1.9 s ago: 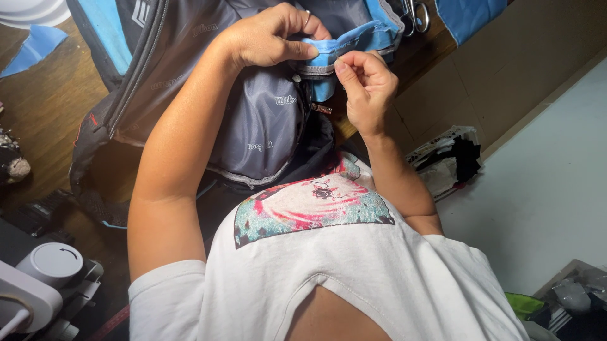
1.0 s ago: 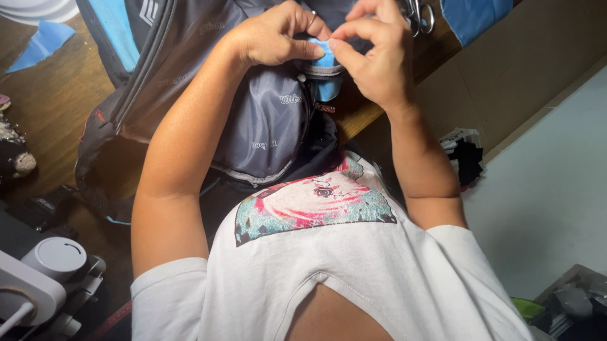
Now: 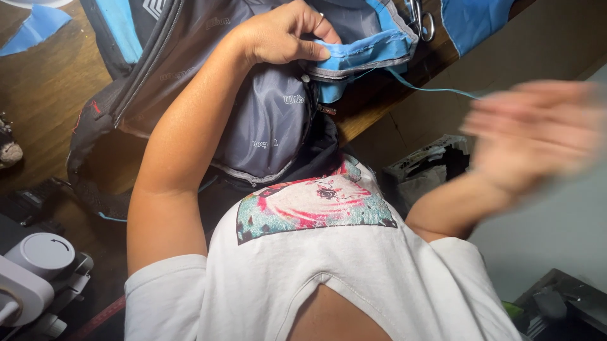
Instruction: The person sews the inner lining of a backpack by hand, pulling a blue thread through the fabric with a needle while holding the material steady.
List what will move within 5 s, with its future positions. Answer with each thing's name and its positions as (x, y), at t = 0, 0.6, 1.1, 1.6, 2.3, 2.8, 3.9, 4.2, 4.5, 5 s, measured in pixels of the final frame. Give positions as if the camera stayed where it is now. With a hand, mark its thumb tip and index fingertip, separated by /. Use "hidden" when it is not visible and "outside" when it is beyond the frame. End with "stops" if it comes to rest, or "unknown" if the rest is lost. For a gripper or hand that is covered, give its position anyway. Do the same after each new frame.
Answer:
sewing needle with blue thread: (469, 97) (340, 64) (340, 61) (339, 55) (395, 50) hidden (345, 58) (341, 53) (339, 42) (394, 59)
left hand: (329, 55)/(339, 55) (327, 56)/(338, 53) (328, 57)/(337, 54) (328, 56)/(337, 53) (328, 57)/(338, 53) (333, 52)/(341, 49) (332, 53)/(342, 49) (334, 53)/(342, 49) (334, 53)/(339, 39) (335, 51)/(353, 44)
right hand: (446, 86)/(448, 91) (343, 67)/(345, 70) (341, 64)/(345, 66) (330, 61)/(354, 46) (453, 26)/(424, 65) unknown

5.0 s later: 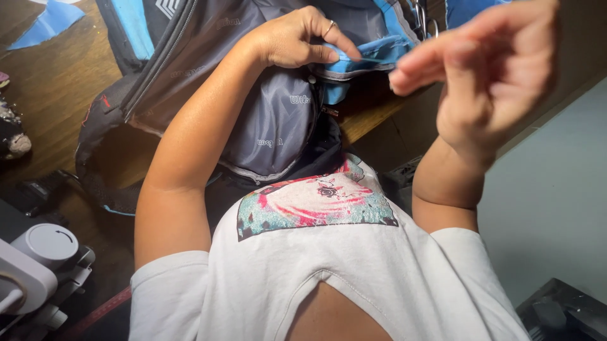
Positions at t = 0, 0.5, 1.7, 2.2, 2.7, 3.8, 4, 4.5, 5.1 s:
grey and blue backpack: (258, 89) (271, 79) (262, 87) (261, 86) (260, 88) (260, 90) (261, 89) (261, 87) (264, 85)
sewing needle with blue thread: (396, 68) hidden (346, 70) (347, 67) (345, 66) (341, 58) (338, 51) (503, 8) (342, 49)
left hand: (340, 58)/(357, 53) (342, 56)/(358, 54) (341, 65)/(348, 58) (340, 64)/(348, 56) (338, 63)/(347, 57) (336, 64)/(345, 39) (337, 65)/(343, 32) (339, 63)/(346, 58) (342, 64)/(346, 48)
right hand: (458, 35)/(468, 33) (157, 155)/(145, 134) (346, 76)/(349, 80) (346, 72)/(348, 79) (346, 70)/(348, 74) (338, 68)/(347, 47) (338, 50)/(342, 46) (600, 9)/(529, 19) (348, 54)/(350, 55)

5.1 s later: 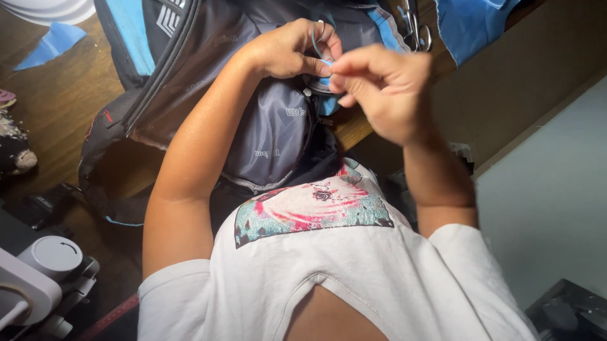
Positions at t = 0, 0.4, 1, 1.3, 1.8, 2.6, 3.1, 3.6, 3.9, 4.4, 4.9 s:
sewing needle with blue thread: (328, 66) (337, 83) (337, 81) (359, 97) (350, 89) (337, 76) stops
left hand: (333, 77)/(336, 61) (329, 75)/(336, 55) (327, 75)/(334, 51) (329, 75)/(331, 53) (335, 71)/(331, 58) (332, 69)/(325, 54) (331, 69)/(325, 53) (329, 69)/(331, 55) (328, 69)/(329, 53) (330, 70)/(335, 66) (329, 68)/(334, 67)
right hand: (334, 71)/(336, 71) (337, 88)/(340, 94) (338, 88)/(340, 93) (373, 91)/(378, 92) outside (338, 83)/(340, 86) (338, 80)/(340, 84) (338, 82)/(339, 85) (337, 81)/(338, 86) (337, 77)/(339, 80) (338, 81)/(340, 81)

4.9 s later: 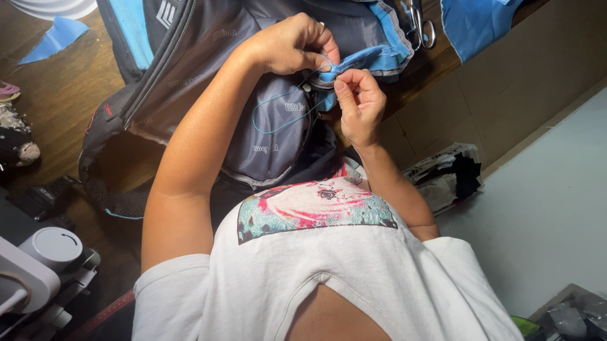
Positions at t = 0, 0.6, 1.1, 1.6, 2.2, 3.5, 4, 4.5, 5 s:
sewing needle with blue thread: (337, 75) (334, 63) (434, 38) (503, 81) (351, 58) hidden hidden hidden hidden
left hand: (328, 68)/(334, 67) (331, 70)/(335, 50) (328, 72)/(334, 66) (330, 72)/(337, 60) (313, 48)/(310, 51) (323, 67)/(324, 60) (316, 63)/(319, 58) (317, 67)/(322, 61) (310, 66)/(316, 60)
right hand: (338, 81)/(339, 82) (325, 70)/(339, 57) outside/(470, 39) (548, 36)/(575, 10) (354, 55)/(352, 55) (338, 64)/(338, 65) (336, 62)/(336, 63) (329, 64)/(336, 65) (334, 60)/(335, 64)

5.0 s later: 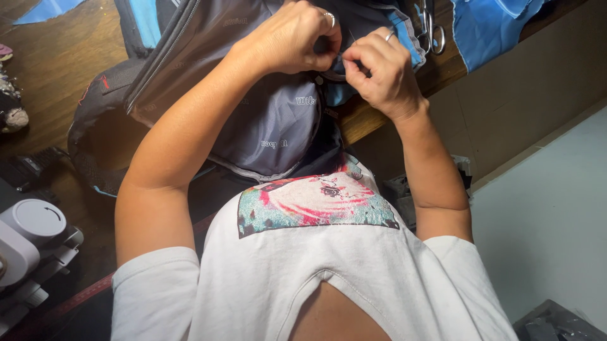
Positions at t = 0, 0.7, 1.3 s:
left hand: (323, 58)/(329, 52) (324, 64)/(327, 59) (333, 55)/(352, 55)
right hand: (348, 54)/(349, 58) (349, 64)/(342, 63) (391, 69)/(392, 54)

